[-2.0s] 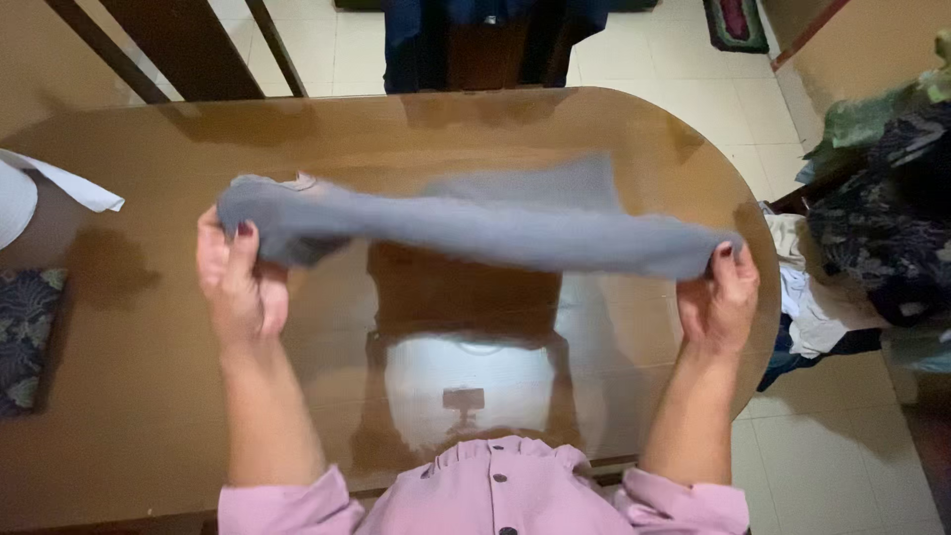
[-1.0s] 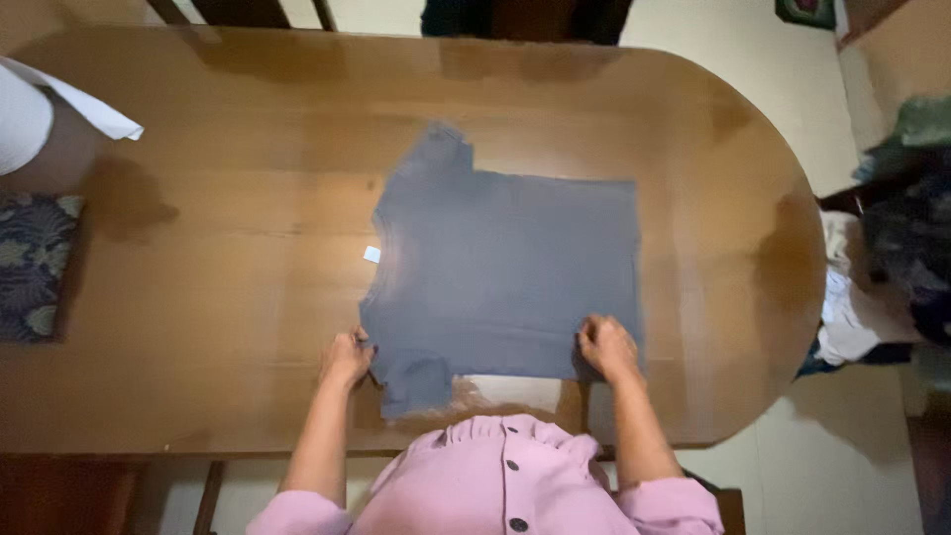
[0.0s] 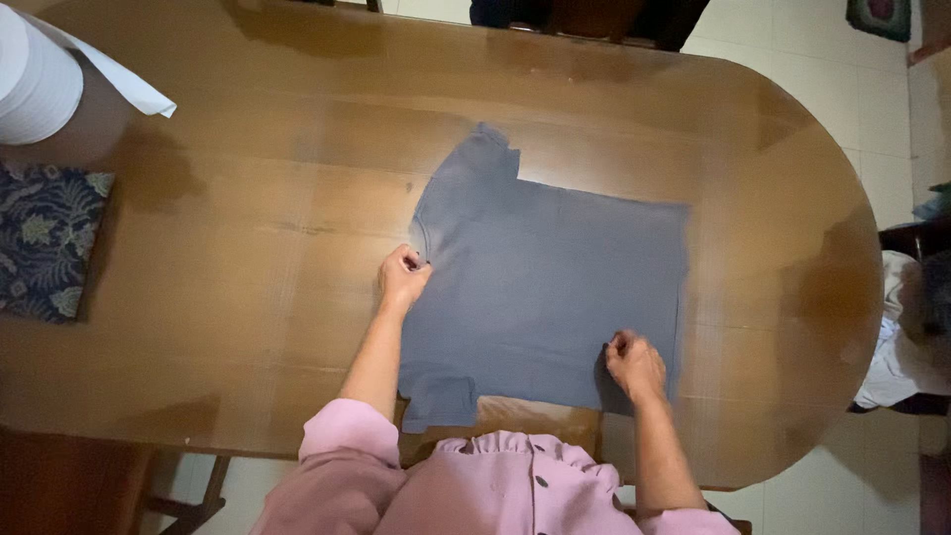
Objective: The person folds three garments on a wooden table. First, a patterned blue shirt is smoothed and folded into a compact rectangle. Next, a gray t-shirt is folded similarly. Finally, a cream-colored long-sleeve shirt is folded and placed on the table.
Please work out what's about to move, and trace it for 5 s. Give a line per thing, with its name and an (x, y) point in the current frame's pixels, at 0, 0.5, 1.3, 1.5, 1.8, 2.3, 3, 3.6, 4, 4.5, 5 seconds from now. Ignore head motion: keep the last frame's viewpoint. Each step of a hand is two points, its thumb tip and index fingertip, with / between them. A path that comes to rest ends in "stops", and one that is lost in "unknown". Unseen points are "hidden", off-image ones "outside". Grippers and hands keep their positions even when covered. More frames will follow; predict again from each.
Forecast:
gray t-shirt with basketball print: (538, 291) (538, 297) (535, 291) (534, 282) (543, 255) (541, 260) (535, 300) (534, 297) (536, 300) (539, 297) (535, 289)
left hand: (426, 271)/(418, 268) (408, 282)/(397, 249) (413, 380)/(424, 369) (410, 342)/(420, 334) (431, 229)/(429, 218) (405, 285)/(394, 275) (396, 338)/(383, 330) (396, 351)/(361, 323) (411, 338)/(408, 316) (391, 295)/(387, 283) (408, 302)/(386, 273)
right hand: (612, 347)/(616, 345) (612, 364)/(618, 358) (563, 395)/(562, 371) (624, 395)/(621, 376) (657, 316)/(663, 310) (676, 316)/(679, 320) (670, 357)/(689, 359) (637, 383)/(675, 362) (520, 305)/(521, 283) (476, 336)/(457, 325) (465, 366)/(465, 318)

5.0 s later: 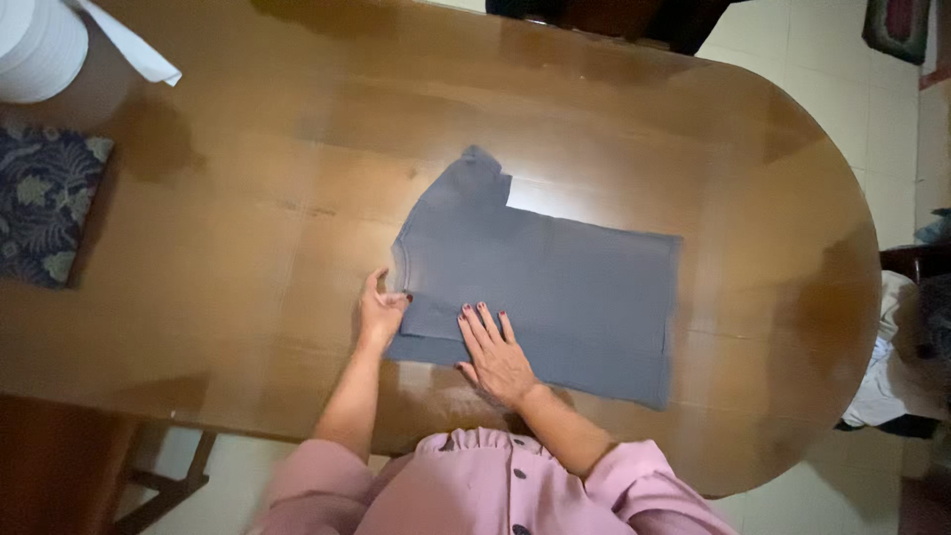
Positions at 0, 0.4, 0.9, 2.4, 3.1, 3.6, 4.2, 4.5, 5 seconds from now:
gray t-shirt with basketball print: (532, 293) (536, 293) (534, 299) (526, 331) (521, 326) (520, 319) stops
left hand: (404, 297)/(384, 266) (430, 227)/(413, 197) (473, 183)/(464, 176) (427, 273)/(426, 248) (406, 241)/(418, 261) (423, 265)/(420, 253) (402, 340)/(407, 327) (383, 341)/(372, 325) (366, 342)/(365, 321)
right hand: (456, 364)/(460, 317) (583, 291)/(593, 262) (655, 256)/(659, 233) (599, 332)/(622, 305) (477, 273)/(471, 272) (485, 272)/(482, 260) (491, 322)/(473, 313) (484, 333)/(466, 319) (486, 336)/(468, 319)

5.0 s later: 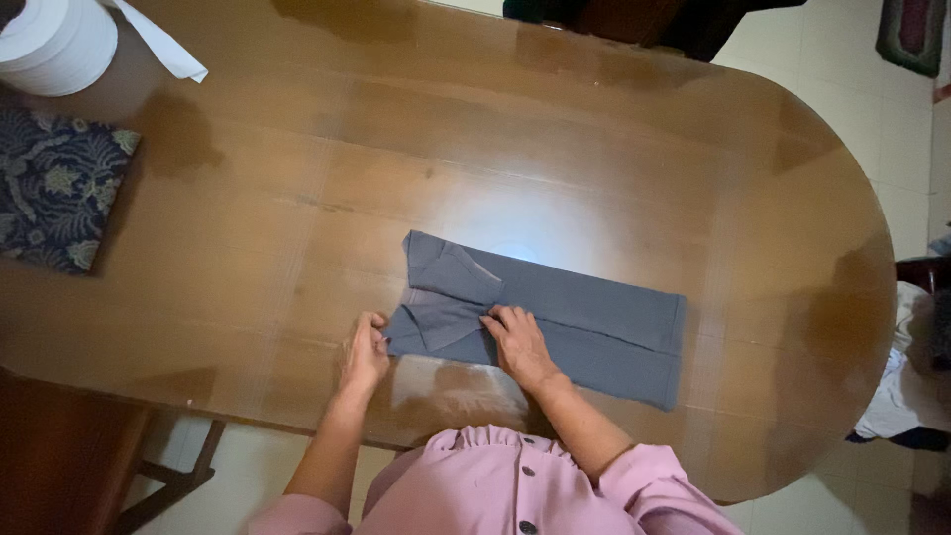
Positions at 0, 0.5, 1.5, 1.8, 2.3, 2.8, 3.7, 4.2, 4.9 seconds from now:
gray t-shirt with basketball print: (538, 320) (539, 326) (540, 329) (541, 328) (537, 327) (535, 332) (488, 313) (486, 321) (503, 311)
left hand: (381, 342)/(381, 321) (441, 273)/(427, 262) (444, 271)/(448, 250) (461, 292)/(466, 263) (506, 317)/(501, 276) (547, 349)/(558, 313) (415, 276)/(440, 259) (423, 302)/(420, 283) (420, 261)/(460, 263)
right hand: (502, 337)/(484, 320) (489, 291)/(501, 288) (493, 304)/(505, 283) (487, 312)/(488, 283) (650, 332)/(674, 316) (677, 341)/(684, 348) (497, 319)/(517, 277) (542, 319)/(568, 294) (492, 403)/(474, 381)

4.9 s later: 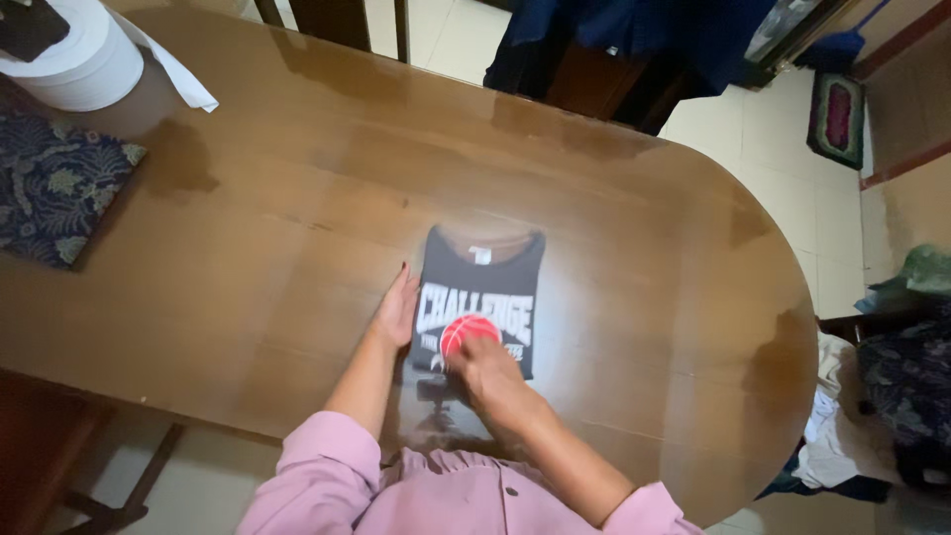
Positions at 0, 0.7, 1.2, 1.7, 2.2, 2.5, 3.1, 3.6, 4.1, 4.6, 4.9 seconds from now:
gray t-shirt with basketball print: (475, 309) (472, 325) (470, 324) (448, 303) (361, 193) (339, 102) (271, 136) (274, 97) (264, 86) (237, 70) (237, 70)
left hand: (405, 265)/(440, 272) (465, 336)/(451, 300) (433, 309)/(416, 308) (397, 271)/(389, 259) (290, 148)/(297, 147) (252, 46)/(252, 48) (162, 58)/(158, 50) (177, 35)/(159, 2) (210, 72)/(187, 43) (285, 176)/(267, 135) (359, 274)/(359, 229)
right hand: (459, 383)/(444, 363) (482, 323)/(492, 289) (509, 314)/(521, 314) (456, 277)/(461, 266) (323, 132)/(324, 121) (293, 45)/(293, 34) (245, 66)/(248, 60) (250, 63)/(270, 32) (212, 99)/(220, 62) (299, 221)/(300, 193) (364, 274)/(365, 247)

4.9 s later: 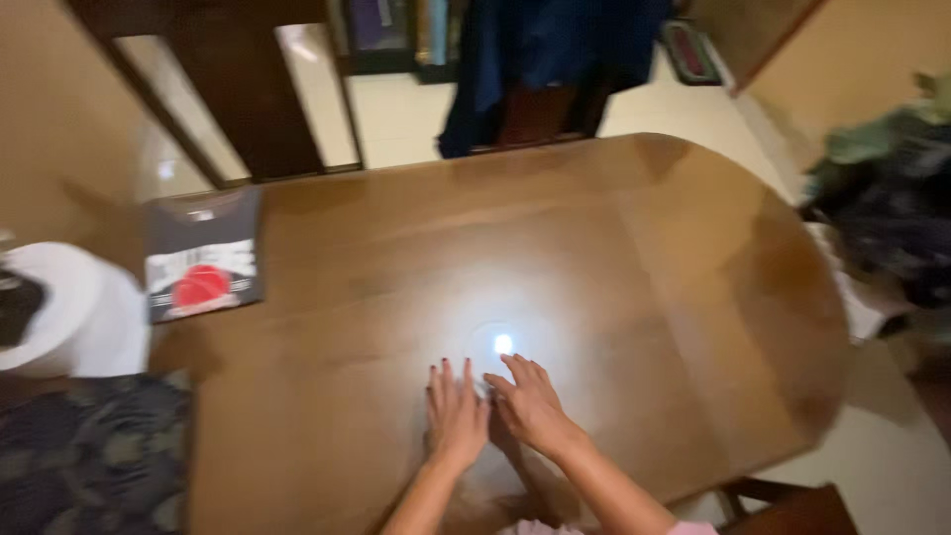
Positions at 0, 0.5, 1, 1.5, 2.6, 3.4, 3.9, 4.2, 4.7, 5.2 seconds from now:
cream long-sleeve printed shirt: (847, 282) (847, 282) (847, 282) (847, 282) (867, 247) (950, 282) (746, 336) (724, 344) (769, 376) (858, 349)
left hand: (484, 400)/(464, 359) (664, 438)/(640, 393) (699, 408)/(679, 368) (837, 343)/(822, 308) (865, 266)/(856, 234) (866, 274)/(855, 238) (668, 391)/(665, 386) (647, 376)/(654, 355) (735, 332)/(727, 325) (905, 461)/(897, 439)
right hand: (500, 400)/(488, 374) (718, 425)/(713, 392) (827, 422)/(830, 392) (908, 385)/(923, 367) (870, 290)/(876, 292) outside (843, 362)/(851, 337) (688, 378)/(692, 358) (828, 327)/(810, 313) (779, 301)/(767, 290)

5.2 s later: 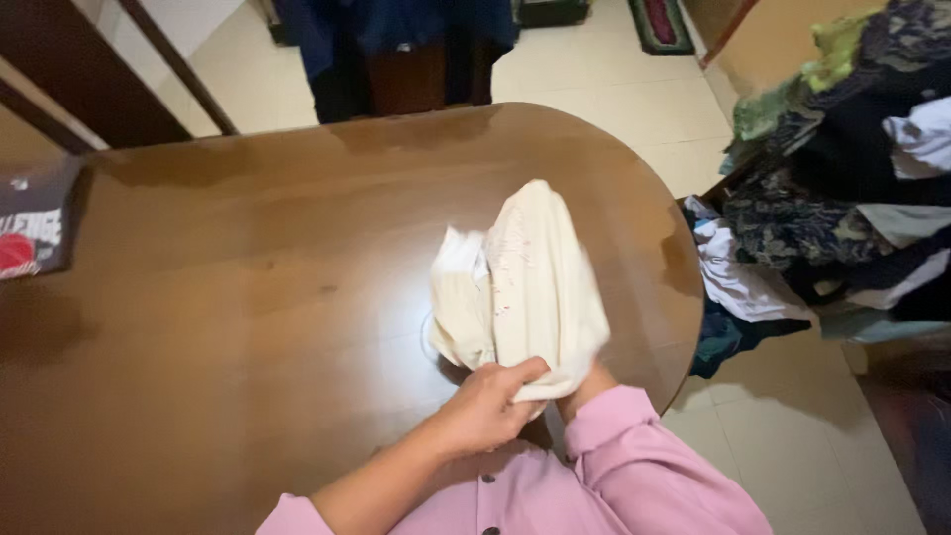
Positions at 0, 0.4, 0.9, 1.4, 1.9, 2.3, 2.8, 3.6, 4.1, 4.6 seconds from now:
cream long-sleeve printed shirt: (528, 290) (505, 335) (489, 272) (517, 311) (499, 330) (424, 358) (393, 356) (409, 314) (403, 309) (442, 303)
left hand: (538, 399)/(545, 379) (534, 459)/(558, 434) (478, 318)/(483, 293) (498, 328)/(512, 304) (454, 292)/(467, 284) (250, 316)/(252, 313) (237, 347)/(243, 345) (333, 328)/(327, 302) (469, 339)/(464, 339) (471, 349)/(467, 318)
right hand: (499, 246)/(490, 234) (452, 262)/(446, 243) (436, 193)/(439, 166) (459, 198)/(459, 178) (433, 246)/(429, 231) (543, 299)/(533, 291) (595, 266)/(591, 243) (474, 250)/(468, 253) (424, 308)/(410, 300) (427, 251)/(415, 248)

